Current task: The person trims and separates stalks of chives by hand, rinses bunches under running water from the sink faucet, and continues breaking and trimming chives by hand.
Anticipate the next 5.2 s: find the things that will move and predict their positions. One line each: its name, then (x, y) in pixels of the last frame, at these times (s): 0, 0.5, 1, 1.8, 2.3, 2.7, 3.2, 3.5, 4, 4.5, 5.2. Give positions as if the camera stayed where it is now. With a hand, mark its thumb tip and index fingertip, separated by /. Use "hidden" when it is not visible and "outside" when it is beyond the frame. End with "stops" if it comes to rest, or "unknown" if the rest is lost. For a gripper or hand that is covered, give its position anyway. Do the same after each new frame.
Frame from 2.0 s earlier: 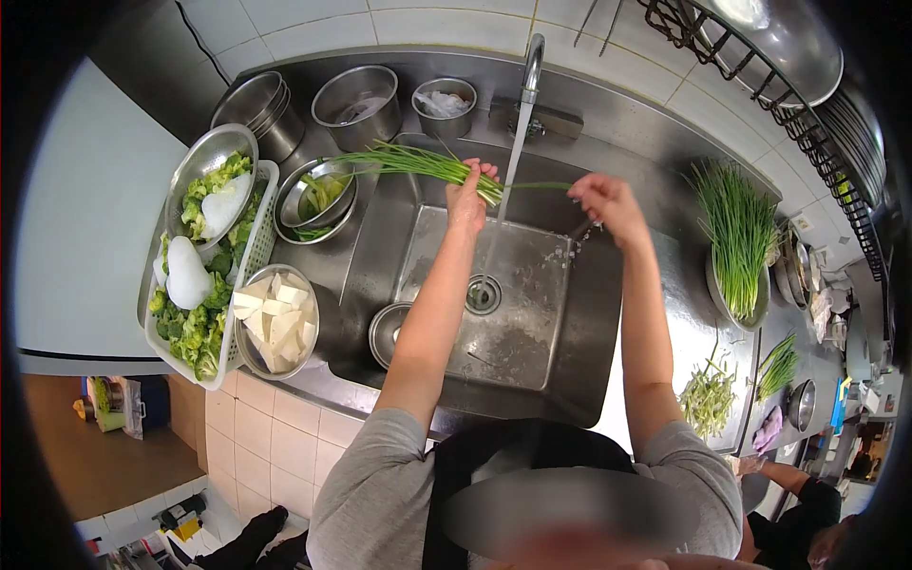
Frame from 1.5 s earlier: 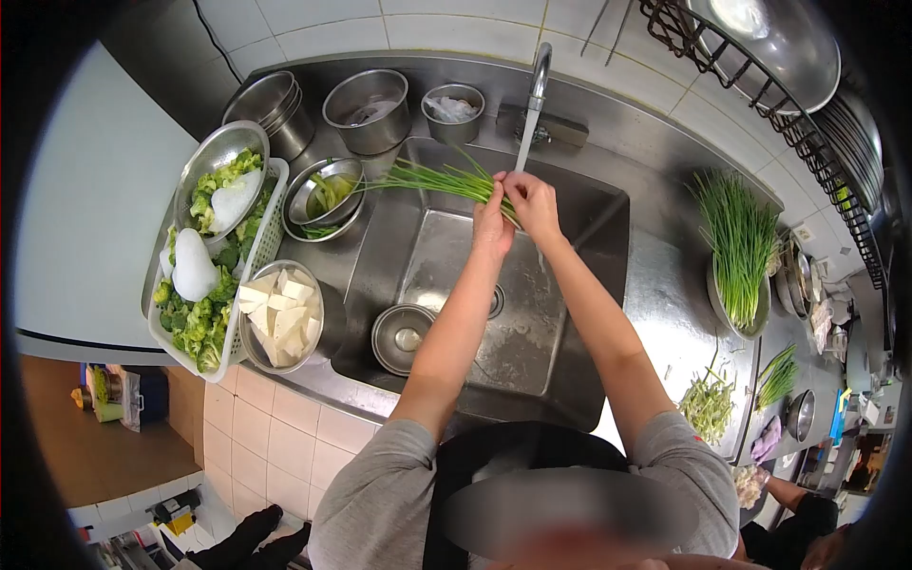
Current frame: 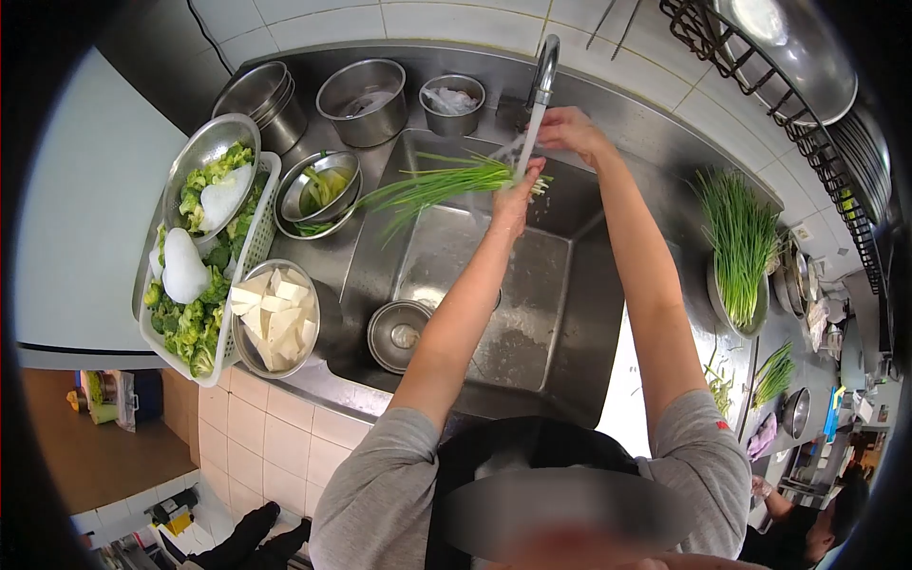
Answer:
bunch of green chives: (459, 180) (447, 191) (475, 232) (753, 238) (747, 264) (747, 264) (747, 264) hidden hidden hidden hidden
bunch of green chives: hidden hidden hidden hidden hidden hidden (783, 377) (751, 382) (722, 359) (705, 361) (733, 363)
left hand: (537, 169)/(540, 162) (509, 179)/(517, 172) (562, 257)/(566, 250) (717, 359)/(713, 336) (557, 351)/(545, 355) (638, 341)/(633, 332) (684, 356)/(684, 346) (751, 391)/(750, 383) (723, 374)/(720, 366) (702, 353)/(701, 346) (734, 381)/(734, 377)
right hand: (535, 135)/(530, 122) (547, 123)/(551, 116) (584, 227)/(585, 224) (774, 274)/(784, 262) (774, 379)/(774, 377) (768, 369)/(769, 368) (777, 382)/(775, 383) (738, 408)/(734, 408) (728, 395)/(722, 397) (732, 401)/(727, 403) (723, 421)/(718, 418)

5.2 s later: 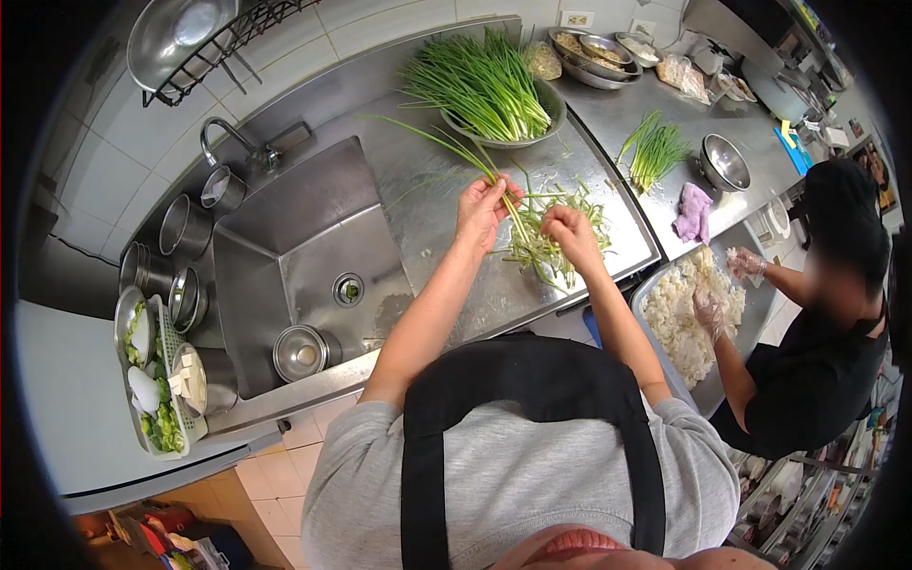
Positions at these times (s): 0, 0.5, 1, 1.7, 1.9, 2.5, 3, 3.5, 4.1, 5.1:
bunch of green chives: (484, 168) (532, 196) (487, 192) (451, 171) (471, 156) (487, 176) (455, 174) (474, 164) (474, 169) (447, 181)
single chive stalk: hidden hidden hidden (619, 128) (577, 121) (508, 171) (483, 176) (486, 174) hidden hidden
left hand: (503, 181)/(508, 178) (540, 203)/(544, 203) (500, 200)/(503, 199) (477, 166)/(484, 158) (509, 161)/(510, 154) (524, 181)/(519, 180) (481, 166)/(478, 169) (490, 166)/(504, 166) (484, 169)/(489, 170) (464, 168)/(468, 166)
right hand: (550, 224)/(545, 227) (552, 184)/(549, 174) (564, 209)/(567, 205) (614, 139)/(618, 140) (581, 157)/(583, 159) (536, 196)/(537, 199) (549, 191)/(548, 197) (540, 217)/(541, 221) (574, 213)/(575, 205) (634, 138)/(636, 139)

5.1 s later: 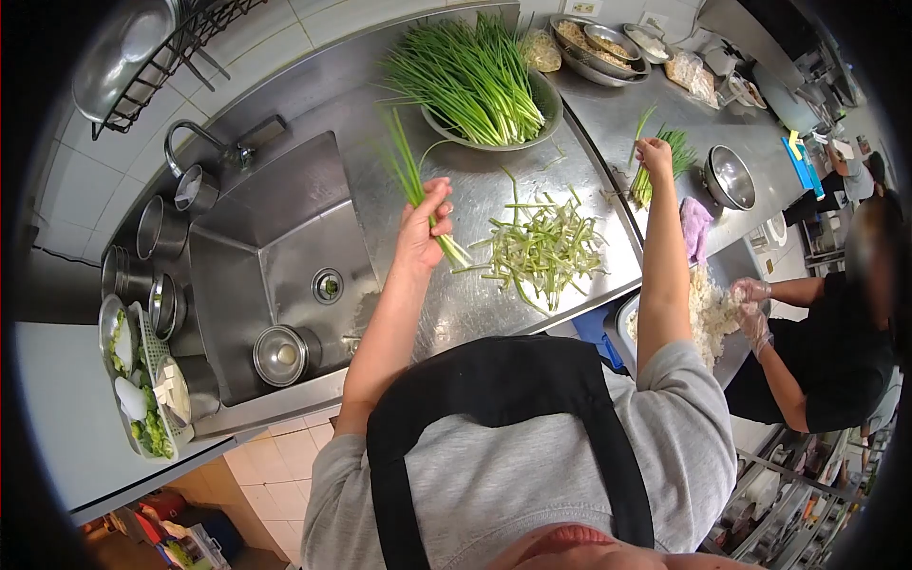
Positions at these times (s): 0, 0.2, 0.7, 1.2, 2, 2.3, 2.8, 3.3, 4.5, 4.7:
bunch of green chives: (420, 199) (458, 181) (456, 182) (431, 180) (440, 184) (454, 180) (453, 176) (384, 207) (453, 174) (427, 180)
single chive stalk: (637, 138) (590, 128) (470, 179) (456, 184) hidden hidden hidden hidden hidden hidden
single chive stalk: hidden hidden hidden hidden hidden hidden hidden hidden (477, 186) (454, 189)
left hand: (440, 186)/(445, 182) (492, 188)/(492, 182) (498, 200)/(495, 192) (476, 193)/(473, 187) (444, 181)/(457, 181) (472, 191)/(483, 181) (465, 191)/(475, 185) (409, 196)/(420, 203) (496, 187)/(492, 182) (454, 176)/(455, 176)
right hand: (635, 145)/(637, 146) (596, 158)/(592, 157) (519, 213)/(516, 213) (536, 197)/(536, 204) (506, 234)/(505, 234) (488, 245)/(492, 252) (487, 244)/(484, 253) (643, 165)/(651, 168) (538, 215)/(535, 221) (551, 214)/(548, 222)

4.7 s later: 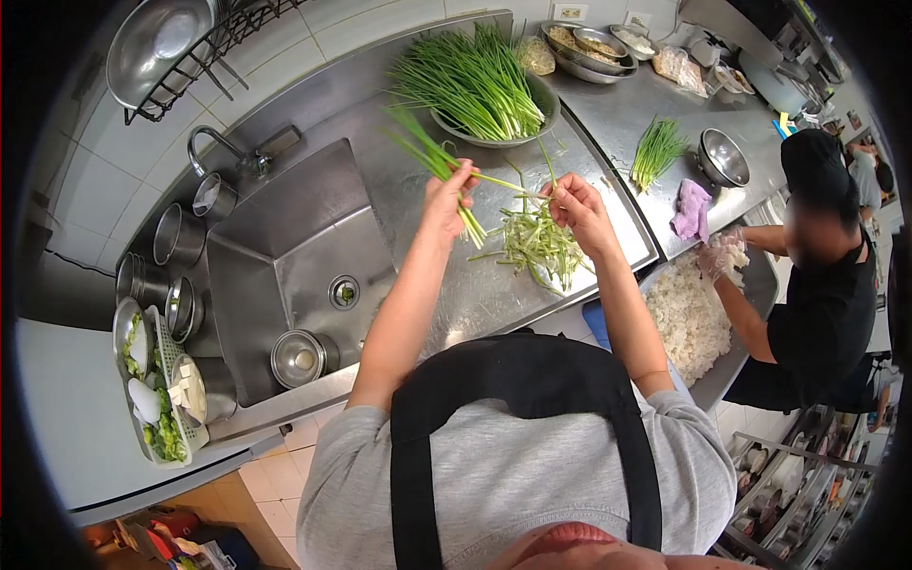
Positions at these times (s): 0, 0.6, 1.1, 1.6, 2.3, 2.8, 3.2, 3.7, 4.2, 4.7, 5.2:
bunch of green chives: (442, 168) (460, 165) (446, 170) (454, 177) (441, 176) (451, 174) (501, 138) (475, 151) (443, 154) (484, 156) (455, 173)
single chive stalk: (467, 172) (446, 169) hidden hidden hidden hidden hidden hidden hidden hidden hidden
single chive stalk: hidden hidden hidden hidden hidden (649, 137) (571, 136) (508, 154) (478, 157) hidden hidden
left hand: (467, 162)/(467, 164) (479, 160)/(491, 152) (460, 162)/(476, 158) (460, 164)/(478, 161) (459, 164)/(465, 160) (479, 167)/(480, 162) (539, 153)/(535, 143) (516, 162)/(504, 157) (478, 155)/(473, 150) (514, 173)/(514, 165) (471, 169)/(481, 175)
right hand: (557, 188)/(555, 196) (531, 216)/(529, 216) (530, 212)/(529, 217) (534, 209)/(533, 211) (642, 158)/(645, 156) (651, 157)/(653, 159) (578, 170)/(575, 172) (533, 202)/(535, 204) (562, 208)/(565, 205) (517, 207)/(518, 205) (638, 155)/(642, 153)

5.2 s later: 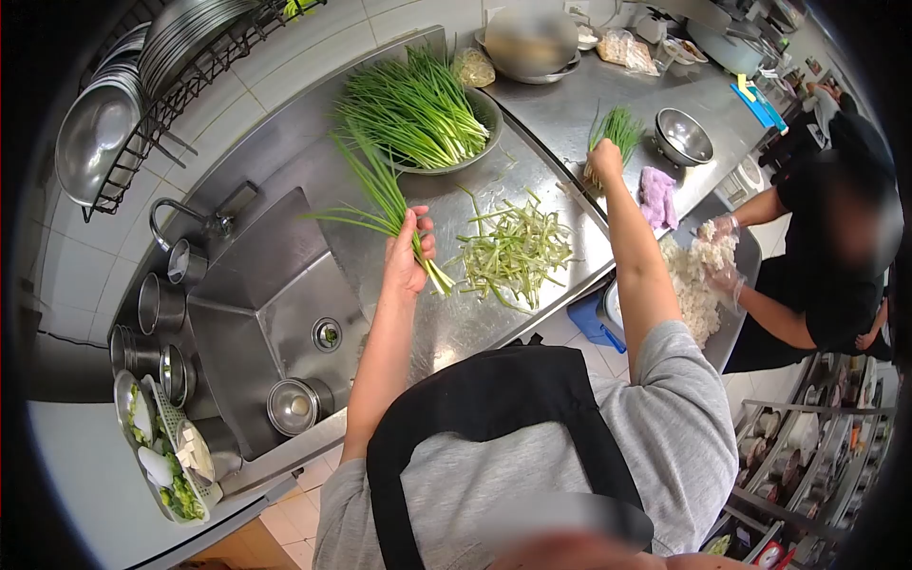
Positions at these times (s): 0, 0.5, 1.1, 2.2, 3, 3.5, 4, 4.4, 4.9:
bunch of green chives: (396, 217) (381, 215) (414, 199) (385, 206) (392, 199) (400, 201) (403, 199) (385, 203) (391, 209)
single chive stalk: hidden (591, 129) (454, 185) (415, 200) (420, 203) (427, 201) (431, 201) (421, 208) hidden
left hand: (411, 210)/(423, 212) (407, 207)/(413, 203) (454, 202)/(449, 196) (416, 201)/(414, 193) (432, 200)/(428, 198) (444, 204)/(437, 201) (447, 203)/(438, 201) (428, 197)/(420, 200) (418, 202)/(420, 198)
right hand: (591, 153)/(596, 149) (582, 135)/(587, 141) (471, 223)/(480, 225) (476, 212)/(480, 214) (491, 207)/(490, 204) (473, 223)/(472, 220) (471, 221)/(472, 219) (500, 211)/(502, 211) (576, 176)/(570, 171)

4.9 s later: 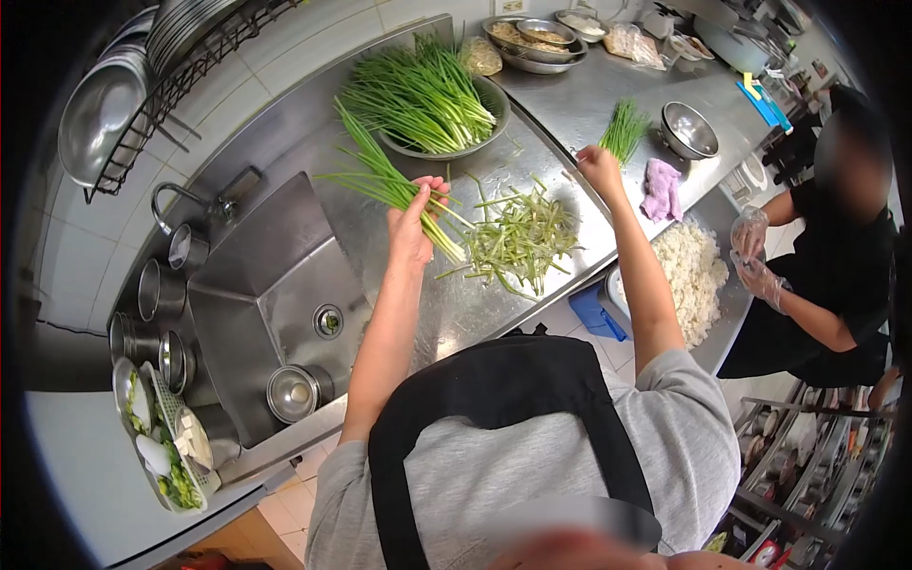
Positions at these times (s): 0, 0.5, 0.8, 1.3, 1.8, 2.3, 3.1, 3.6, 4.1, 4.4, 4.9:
bunch of green chives: (398, 191) (394, 192) (392, 192) (430, 182) (412, 191) (408, 204) (428, 190) (432, 189) (406, 192) (409, 193) (421, 182)
single chive stalk: hidden hidden (599, 119) (458, 165) (436, 191) (433, 215) hidden hidden hidden hidden hidden
left hand: (425, 184)/(427, 180) (425, 188)/(420, 190) (430, 190)/(426, 187) (471, 187)/(462, 181) (455, 198)/(448, 194) (423, 199)/(424, 199) (456, 198)/(457, 184) (457, 194)/(460, 189) (431, 197)/(433, 197) (432, 193)/(436, 195) (456, 185)/(450, 185)
right hand: (583, 165)/(577, 159) (603, 145)/(607, 142) (593, 129)/(593, 130) (488, 210)/(491, 207) (481, 205)/(481, 213) (495, 229)/(497, 230) (494, 238)/(500, 243) (497, 218)/(496, 225) (602, 149)/(603, 148) (606, 151)/(609, 147) (570, 153)/(568, 154)

